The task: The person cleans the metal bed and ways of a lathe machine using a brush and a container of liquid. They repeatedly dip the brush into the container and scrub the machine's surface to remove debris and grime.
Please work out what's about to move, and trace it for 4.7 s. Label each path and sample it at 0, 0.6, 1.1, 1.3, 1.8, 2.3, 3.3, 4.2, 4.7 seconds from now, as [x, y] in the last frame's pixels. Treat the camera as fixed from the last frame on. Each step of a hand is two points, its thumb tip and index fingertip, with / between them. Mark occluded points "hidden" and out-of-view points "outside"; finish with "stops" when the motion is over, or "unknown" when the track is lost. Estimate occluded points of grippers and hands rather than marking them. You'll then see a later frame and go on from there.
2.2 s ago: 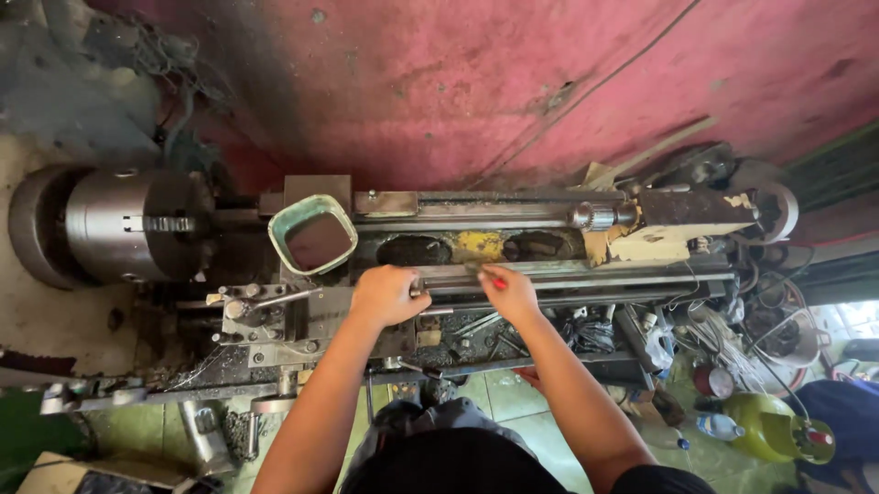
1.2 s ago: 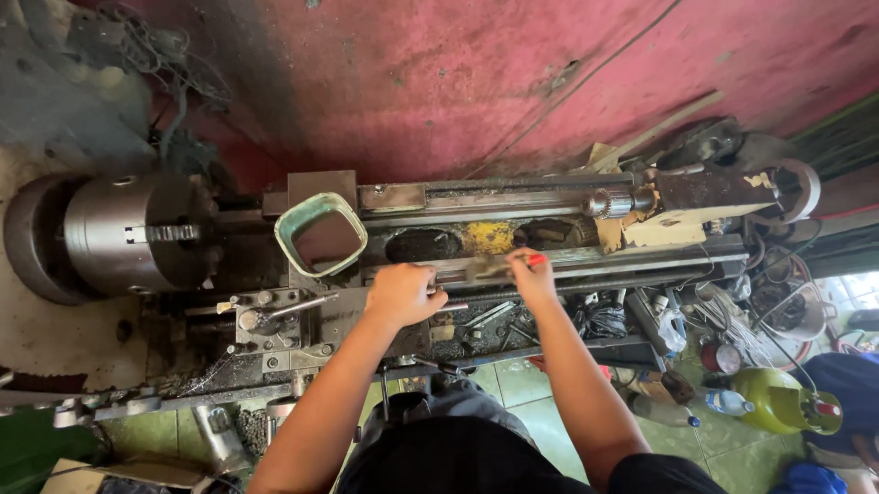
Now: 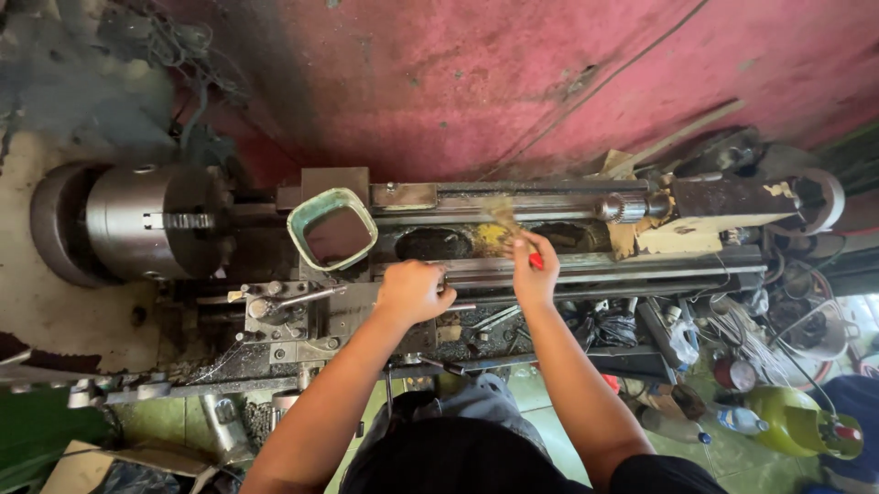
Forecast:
small paintbrush with red-tipped handle: [518, 233] [463, 252] [507, 228] [491, 256] [524, 256] [509, 243] [468, 224] [418, 236] [470, 236]
right hand: [517, 244]/[519, 237] [468, 260]/[466, 250] [513, 237]/[508, 227] [480, 262]/[483, 262] [535, 255]/[526, 253] [508, 248]/[510, 247] [477, 240]/[471, 228] [426, 250]/[420, 240] [474, 246]/[471, 239]

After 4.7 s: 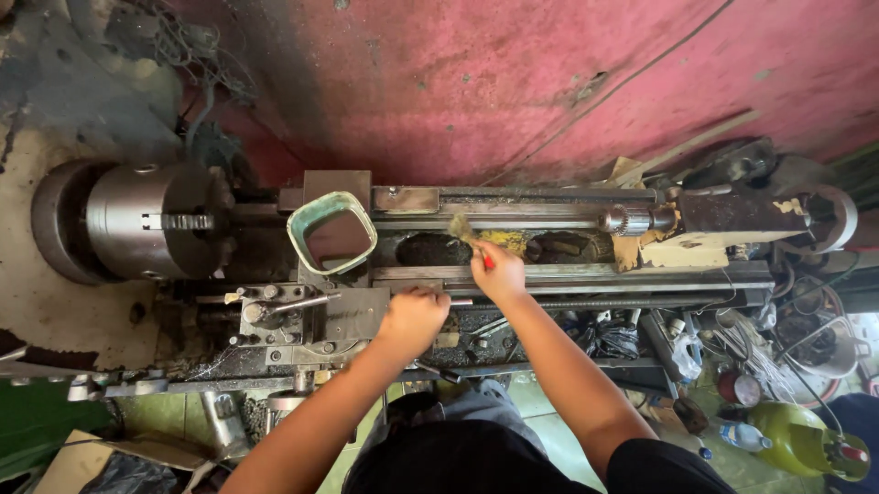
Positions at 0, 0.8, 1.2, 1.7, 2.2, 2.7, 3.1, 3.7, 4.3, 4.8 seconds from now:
small paintbrush with red-tipped handle: [472, 243] [479, 244] [454, 239] [416, 232] [430, 239] [412, 234] [435, 235] [493, 245] [505, 247] [438, 241]
left hand: [436, 302]/[436, 310] [487, 323]/[449, 294] [477, 322]/[444, 298] [472, 311]/[445, 289] [473, 309]/[447, 288] [470, 326]/[453, 310] [472, 324]/[451, 308] [486, 327]/[456, 313] [484, 326]/[455, 313] [482, 326]/[451, 307]
right hand: [476, 253]/[473, 246] [485, 253]/[483, 244] [462, 249]/[457, 242] [422, 239]/[415, 229] [437, 253]/[431, 239] [409, 243]/[404, 228] [441, 243]/[438, 235] [488, 259]/[489, 248] [508, 255]/[505, 246] [442, 246]/[438, 239]

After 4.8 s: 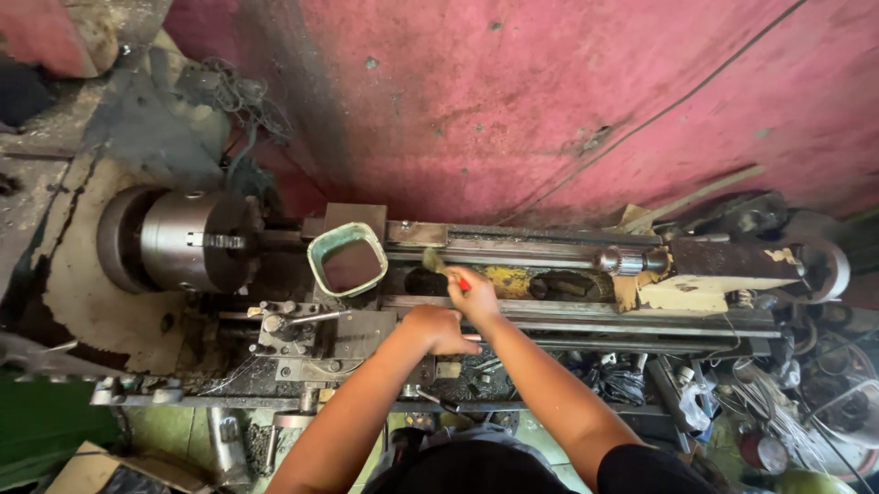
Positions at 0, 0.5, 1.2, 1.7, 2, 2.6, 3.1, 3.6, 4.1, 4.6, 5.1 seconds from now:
small paintbrush with red-tipped handle: [446, 272] [426, 263] [450, 268] [425, 266] [433, 265] [458, 274] [493, 274] [449, 240] [460, 254] [454, 245] [456, 237]
left hand: [481, 351]/[454, 333] [492, 333]/[452, 333] [494, 329]/[451, 334] [490, 330]/[452, 331] [491, 329]/[450, 332] [490, 341]/[453, 324] [478, 335]/[455, 314] [468, 336]/[454, 324] [457, 358]/[458, 336] [438, 332]/[437, 339] [483, 367]/[470, 317]
right hand: [449, 277]/[446, 269] [431, 268]/[428, 259] [457, 278]/[453, 267] [425, 272]/[419, 264] [436, 272]/[430, 263] [462, 281]/[459, 273] [496, 278]/[495, 272] [453, 254]/[448, 240] [470, 271]/[459, 259] [459, 265]/[451, 247] [463, 259]/[456, 240]

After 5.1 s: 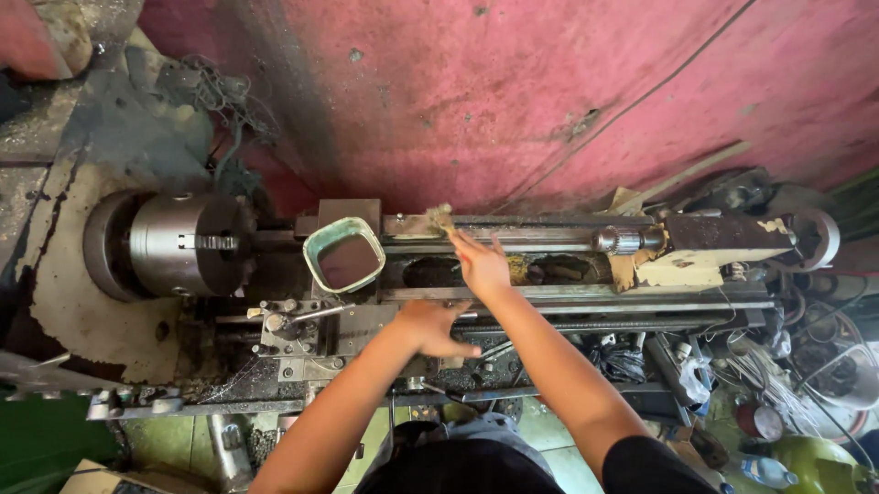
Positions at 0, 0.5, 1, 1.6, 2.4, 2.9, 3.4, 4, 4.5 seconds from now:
small paintbrush with red-tipped handle: [449, 231] [437, 243] [443, 240] [438, 238] [445, 246] [448, 240] [450, 232] [438, 246] [443, 249]
left hand: [486, 357]/[469, 309] [472, 347]/[448, 319] [473, 337]/[450, 308] [469, 329]/[451, 308] stops
right hand: [458, 251]/[449, 233] [439, 262]/[429, 246] [438, 257]/[433, 244] [440, 256]/[434, 237] [447, 270]/[439, 251] [446, 259]/[445, 246] [440, 255]/[442, 232] [440, 274]/[430, 253] [447, 272]/[438, 259]

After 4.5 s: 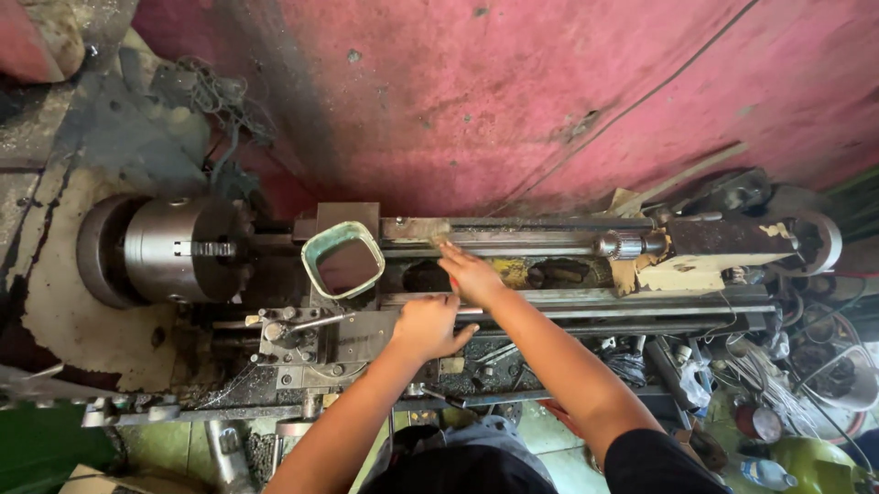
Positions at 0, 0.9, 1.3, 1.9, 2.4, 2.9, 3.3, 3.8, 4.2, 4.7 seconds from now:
small paintbrush with red-tipped handle: [445, 251] [405, 242] [396, 223] [417, 239] [422, 241] [421, 244] [422, 238] [416, 231] [448, 235] [436, 246]
right hand: [448, 275]/[439, 262] [416, 261]/[405, 261] [398, 239]/[395, 236] [425, 254]/[416, 255] [429, 258]/[419, 258] [430, 262]/[423, 264] [424, 260]/[418, 259] [416, 230]/[414, 223] [445, 236]/[444, 231] [436, 253]/[431, 248]

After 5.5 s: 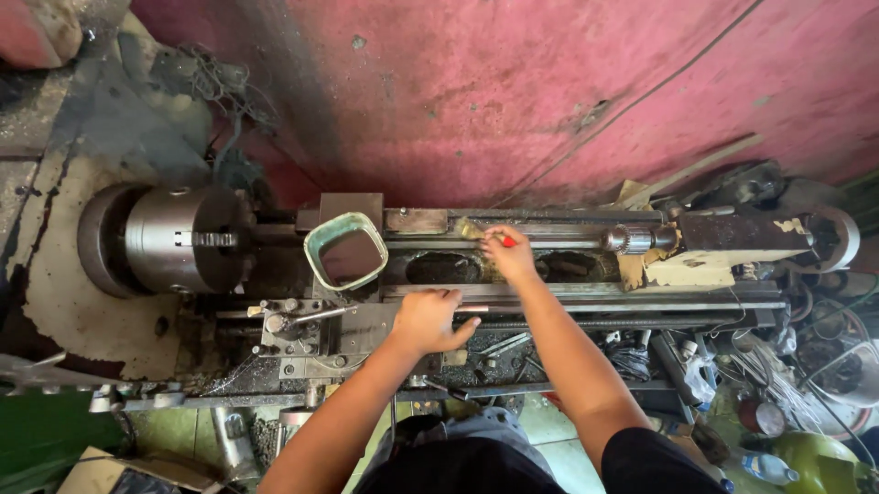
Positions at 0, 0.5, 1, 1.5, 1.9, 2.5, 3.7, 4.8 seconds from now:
small paintbrush with red-tipped handle: [485, 235] [550, 228] [544, 236] [488, 235] [484, 233] [447, 238] [421, 239] [481, 229]
right hand: [488, 240]/[487, 234] [549, 232]/[551, 225] [534, 247]/[538, 243] [488, 238]/[489, 232] [487, 229]/[489, 226] [449, 244]/[446, 233] [424, 246]/[415, 238] [479, 226]/[480, 224]

